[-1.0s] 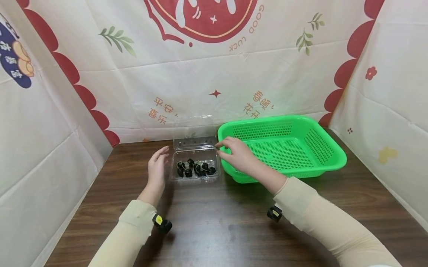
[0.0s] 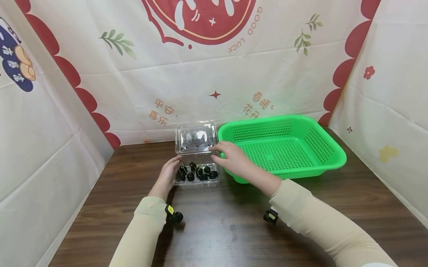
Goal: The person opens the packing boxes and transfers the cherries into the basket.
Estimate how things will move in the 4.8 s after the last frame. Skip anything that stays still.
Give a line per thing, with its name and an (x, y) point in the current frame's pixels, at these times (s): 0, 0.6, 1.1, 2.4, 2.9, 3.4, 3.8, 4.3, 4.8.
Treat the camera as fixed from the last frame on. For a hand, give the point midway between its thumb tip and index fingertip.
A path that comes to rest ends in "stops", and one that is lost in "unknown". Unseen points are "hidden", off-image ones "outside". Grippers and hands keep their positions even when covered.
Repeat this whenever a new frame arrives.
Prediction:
right hand: (217, 154) (205, 161) (207, 165) (211, 171) (213, 171) (213, 172) (213, 172) (211, 169) (211, 163)

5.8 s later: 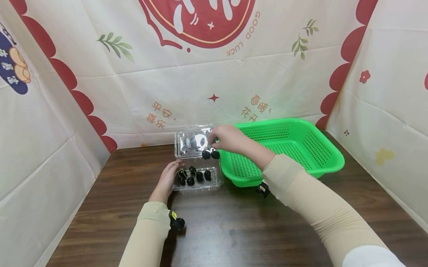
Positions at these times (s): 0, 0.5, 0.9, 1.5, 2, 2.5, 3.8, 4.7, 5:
pair of dark cherries: (211, 154) (221, 143) (227, 140) (238, 136) (243, 139) (244, 142) (248, 145) stops
right hand: (217, 147) (228, 136) (235, 132) (246, 129) (251, 131) (252, 135) (255, 137) (239, 134) (233, 136)

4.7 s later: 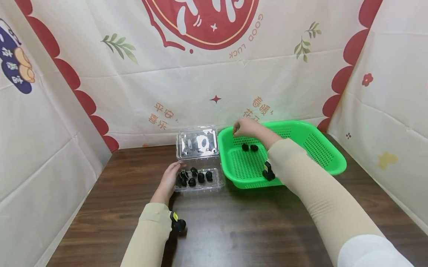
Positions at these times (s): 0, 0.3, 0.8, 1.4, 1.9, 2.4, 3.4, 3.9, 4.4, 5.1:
right hand: (241, 136) (234, 137) (222, 144) (210, 155) (203, 163) (198, 169) (190, 171) (190, 172) (192, 171) (193, 168)

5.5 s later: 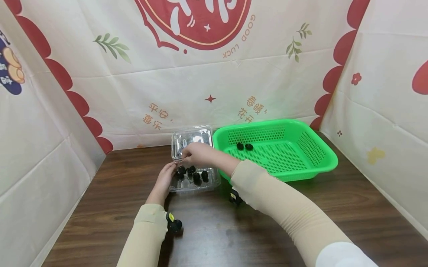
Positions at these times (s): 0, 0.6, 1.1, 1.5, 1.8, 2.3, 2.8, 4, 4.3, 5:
pair of dark cherries: (187, 169) (194, 160) (203, 156) (212, 152) (217, 151) (226, 148) (228, 148) (230, 152) (230, 155) (231, 157)
right hand: (191, 163) (199, 154) (208, 149) (217, 144) (222, 144) (231, 140) (234, 139) (236, 143) (237, 146) (239, 150)

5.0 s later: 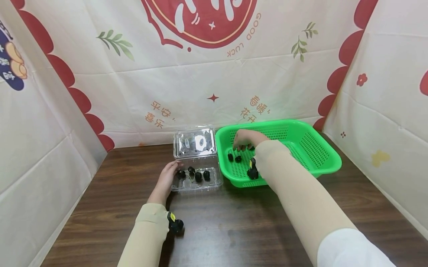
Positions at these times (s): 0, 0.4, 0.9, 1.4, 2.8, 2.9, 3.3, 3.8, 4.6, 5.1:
right hand: (241, 150) (241, 149) (238, 146) (232, 141) (204, 167) (205, 169) (199, 176) (203, 179) (204, 181) (206, 181)

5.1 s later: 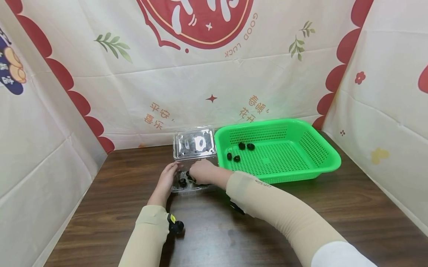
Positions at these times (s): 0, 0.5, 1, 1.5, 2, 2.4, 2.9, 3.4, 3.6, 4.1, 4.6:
pair of dark cherries: (186, 178) (185, 179) (186, 180) (187, 177) (186, 167) (189, 162) (195, 161) (206, 161) (212, 157) (221, 154) (237, 151)
right hand: (205, 181) (204, 181) (204, 179) (202, 177) (200, 170) (203, 165) (207, 163) (218, 157) (223, 154) (232, 150) (249, 147)

